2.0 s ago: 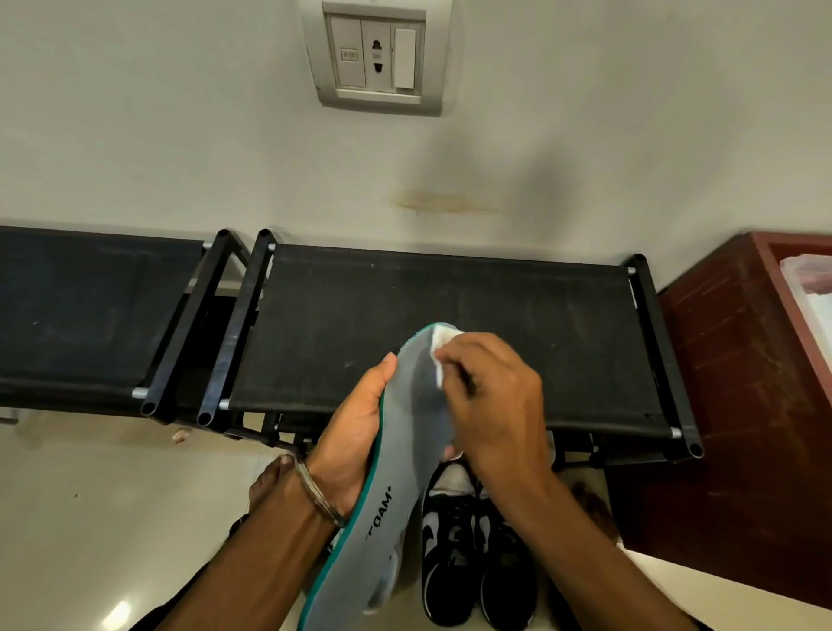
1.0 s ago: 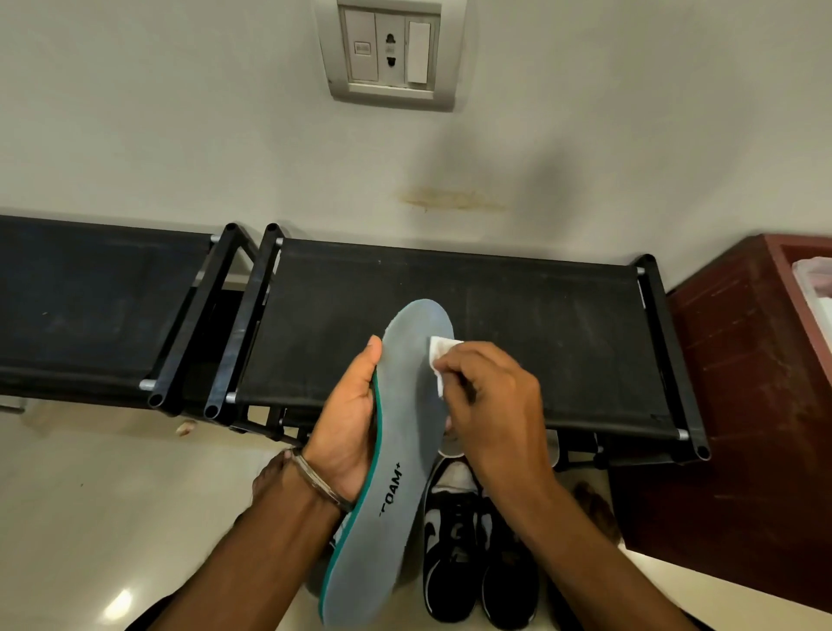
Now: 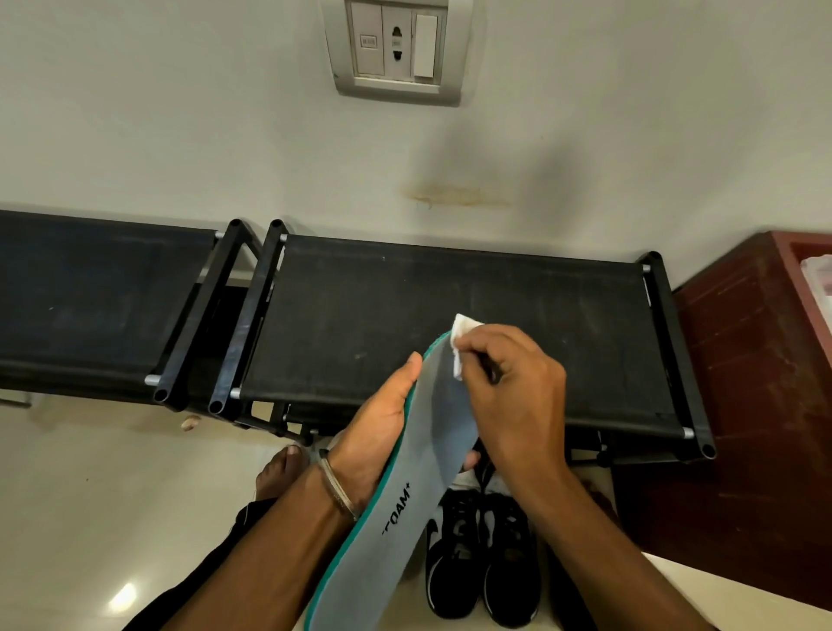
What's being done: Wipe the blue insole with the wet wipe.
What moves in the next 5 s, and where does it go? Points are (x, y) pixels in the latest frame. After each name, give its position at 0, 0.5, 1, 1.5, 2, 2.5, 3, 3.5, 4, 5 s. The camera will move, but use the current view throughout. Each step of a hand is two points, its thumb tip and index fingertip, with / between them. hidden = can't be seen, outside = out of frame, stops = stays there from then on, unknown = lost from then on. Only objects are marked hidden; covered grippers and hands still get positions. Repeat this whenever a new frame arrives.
blue foam insole: (411, 479) (404, 469) (414, 476) (399, 457) (405, 441) (423, 422) (390, 411) (411, 411) (417, 423) (417, 456)
white wet wipe: (462, 333) (406, 362) (458, 340) (404, 372) (411, 371) (457, 342) (397, 379) (442, 347) (435, 352) (430, 352)
left hand: (422, 355)/(475, 376) (415, 354)/(466, 372) (417, 354)/(471, 374) (404, 342)/(461, 365) (393, 333)/(455, 354) (409, 343)/(467, 360) (384, 323)/(450, 348) (397, 340)/(456, 349) (420, 340)/(476, 362) (423, 352)/(479, 364)
right hand: (464, 356)/(456, 348) (435, 372)/(425, 365) (463, 364)/(455, 356) (436, 382)/(425, 375) (421, 393)/(413, 386) (467, 366)/(460, 357) (409, 406)/(398, 398) (454, 369)/(449, 359) (444, 374)/(434, 365) (441, 375)/(433, 365)

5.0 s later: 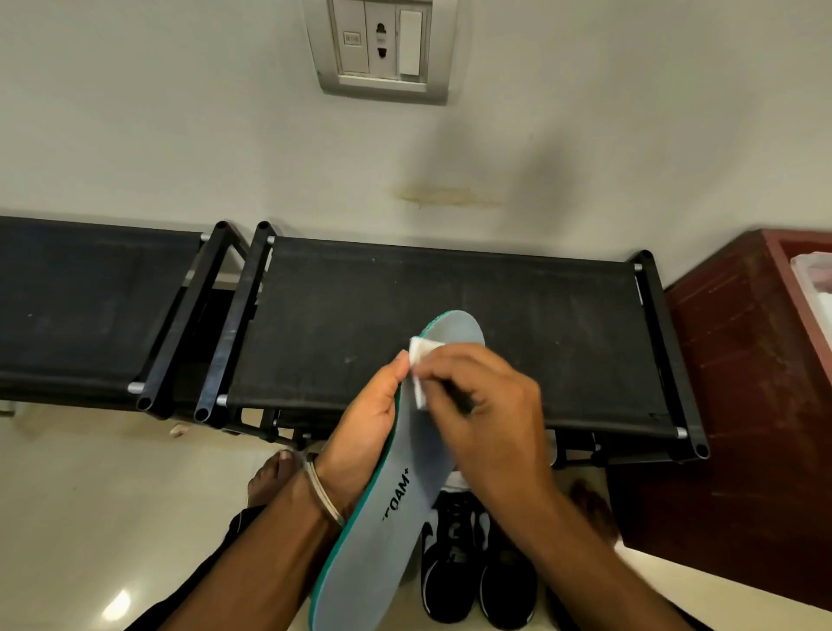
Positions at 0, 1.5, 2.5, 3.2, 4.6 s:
blue foam insole: (408, 462) (407, 468) (398, 451) (397, 448) (415, 402)
white wet wipe: (420, 355) (473, 318) (444, 337) (463, 335) (442, 340)
left hand: (413, 355)/(470, 366) (410, 354)/(465, 373) (396, 345)/(454, 359) (388, 343)/(453, 363) (395, 343)/(454, 355)
right hand: (431, 378)/(423, 368) (468, 347)/(461, 337) (453, 360)/(446, 349) (464, 362)/(458, 350) (446, 364)/(439, 354)

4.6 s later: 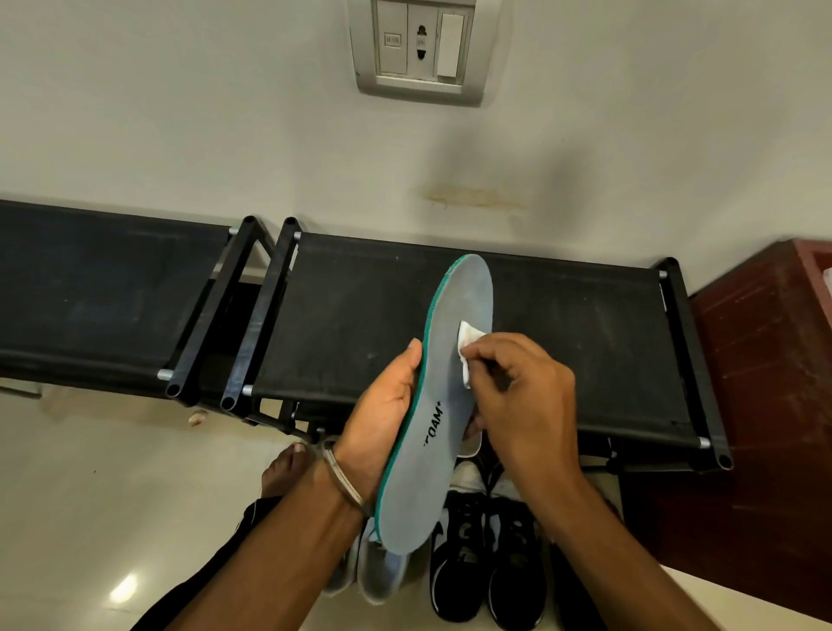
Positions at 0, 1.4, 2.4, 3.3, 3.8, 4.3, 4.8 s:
blue foam insole: (439, 401) (424, 359) (431, 351) (425, 357) (422, 355) (414, 347) (394, 354)
white wet wipe: (467, 341) (399, 380) (420, 367) (390, 389) (442, 364) (391, 399) (374, 420)
left hand: (421, 342)/(479, 356) (398, 329)/(464, 349) (409, 338)/(466, 351) (403, 337)/(462, 348) (404, 332)/(461, 340) (389, 329)/(440, 328) (367, 324)/(419, 322)
right hand: (470, 364)/(463, 354) (409, 406)/(402, 396) (429, 391)/(421, 381) (411, 406)/(400, 395) (448, 393)/(440, 379) (409, 418)/(398, 409) (386, 440)/(376, 431)

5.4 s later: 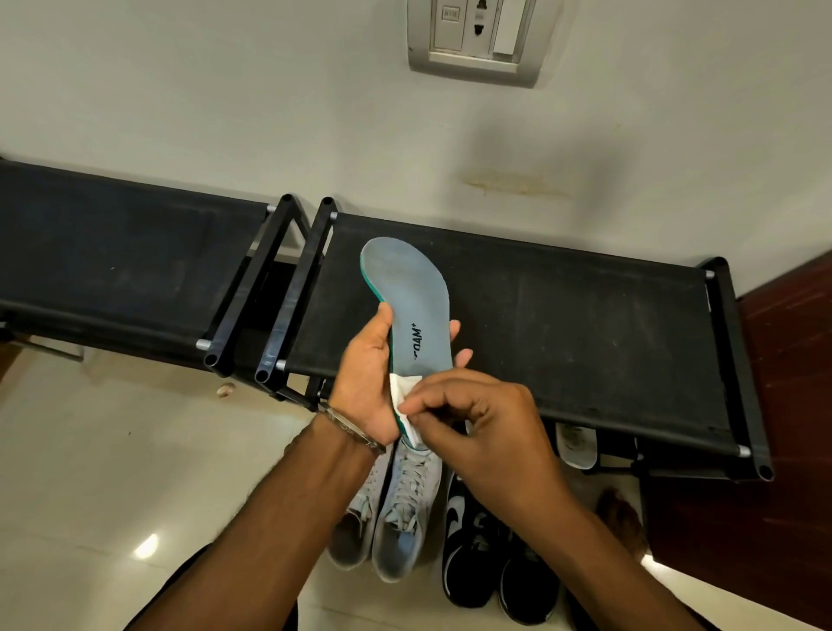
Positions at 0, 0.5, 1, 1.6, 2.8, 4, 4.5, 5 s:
blue foam insole: (419, 333) (443, 327) (418, 318) (400, 317) (382, 320) (368, 310) (401, 315) (413, 324)
white wet wipe: (402, 393) (417, 377) (408, 383) (409, 382) (412, 375) (424, 368) (420, 375) (428, 369)
left hand: (389, 300)/(438, 307) (413, 311)/(466, 320) (388, 301)/(440, 304) (376, 302)/(420, 297) (360, 304)/(397, 294) (352, 298)/(386, 286) (377, 297)/(422, 289) (387, 305)/(437, 296)
right hand: (415, 412)/(406, 402) (425, 399)/(414, 391) (423, 406)/(414, 395) (422, 402)/(416, 392) (416, 399)/(408, 389) (433, 388)/(429, 380) (436, 385)/(427, 364) (438, 381)/(428, 364)

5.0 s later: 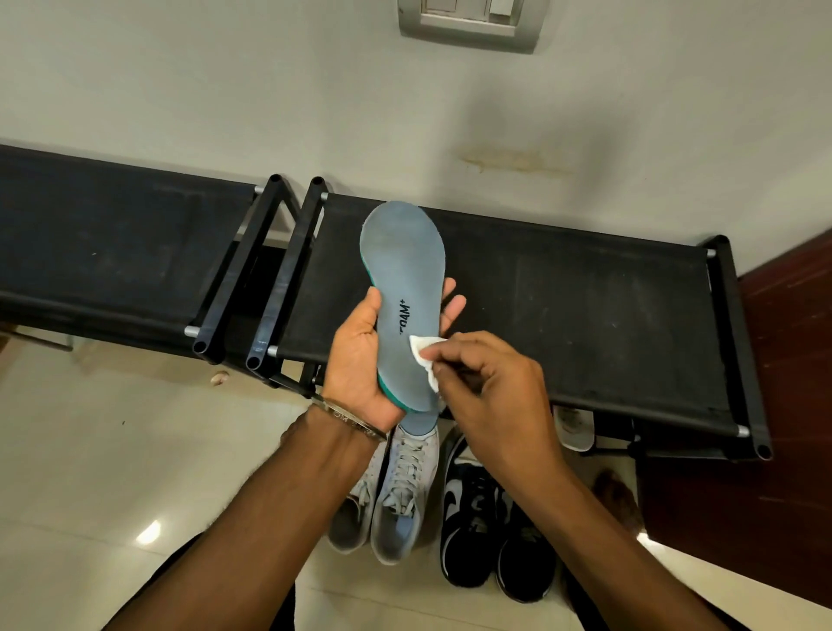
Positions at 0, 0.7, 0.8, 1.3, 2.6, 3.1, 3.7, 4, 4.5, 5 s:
blue foam insole: (408, 307) (462, 308) (455, 306) (412, 307) (399, 300) (409, 302) (462, 316) (461, 320) (439, 319) (448, 328)
white wet wipe: (424, 353) (437, 331) (428, 340) (402, 372) (396, 378) (431, 355) (448, 346) (444, 351) (406, 406) (431, 361)
left hand: (381, 288)/(432, 278) (419, 301)/(470, 303) (415, 297)/(475, 302) (386, 283)/(435, 281) (376, 280)/(431, 276) (380, 283)/(434, 280) (429, 305)/(488, 319) (433, 310)/(492, 323) (413, 296)/(473, 310) (424, 286)/(494, 310)
right hand: (434, 365)/(424, 347) (446, 351)/(437, 332) (440, 357)/(430, 339) (424, 383)/(411, 367) (416, 391)/(403, 379) (433, 378)/(422, 365) (455, 369)/(442, 352) (460, 365)/(445, 351) (431, 402)/(416, 393) (444, 375)/(432, 361)

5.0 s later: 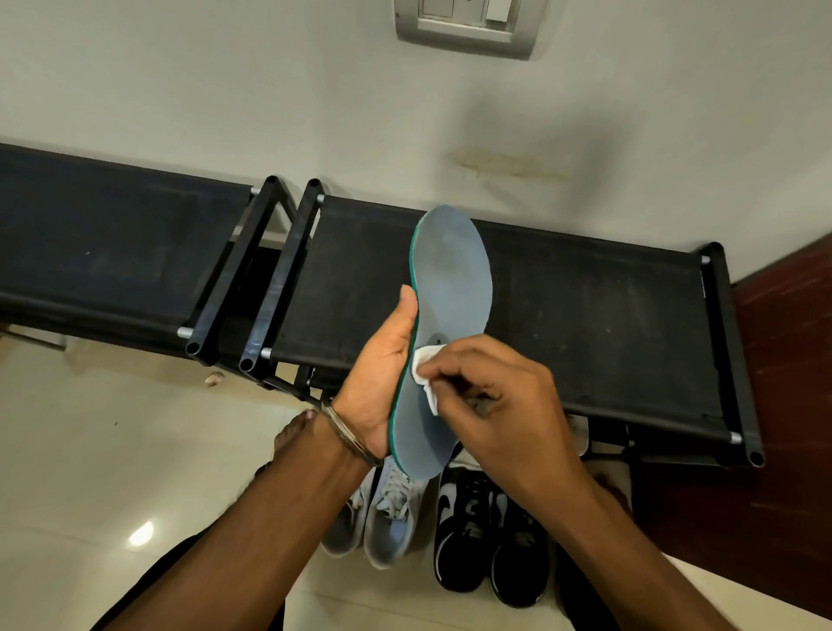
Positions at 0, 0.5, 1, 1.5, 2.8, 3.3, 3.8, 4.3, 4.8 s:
blue foam insole: (442, 332) (445, 334) (459, 350) (473, 361) (440, 414) (449, 420) (450, 427) (448, 433) (445, 435)
white wet wipe: (424, 366) (413, 361) (478, 316) (504, 310) (429, 345) (468, 323) (485, 315) (481, 308) (465, 320)
left hand: (419, 290)/(488, 315) (421, 303)/(487, 323) (438, 316)/(500, 334) (449, 324)/(506, 341) (432, 306)/(500, 331) (453, 319)/(511, 343) (458, 324)/(515, 348) (463, 332)/(520, 359) (456, 326)/(513, 342)
right hand: (437, 380)/(425, 365) (434, 374)/(423, 361) (488, 337)/(478, 322) (492, 336)/(484, 319) (440, 366)/(429, 352) (490, 339)/(480, 321) (491, 338)/(480, 322) (506, 327)/(496, 311) (472, 345)/(467, 322)

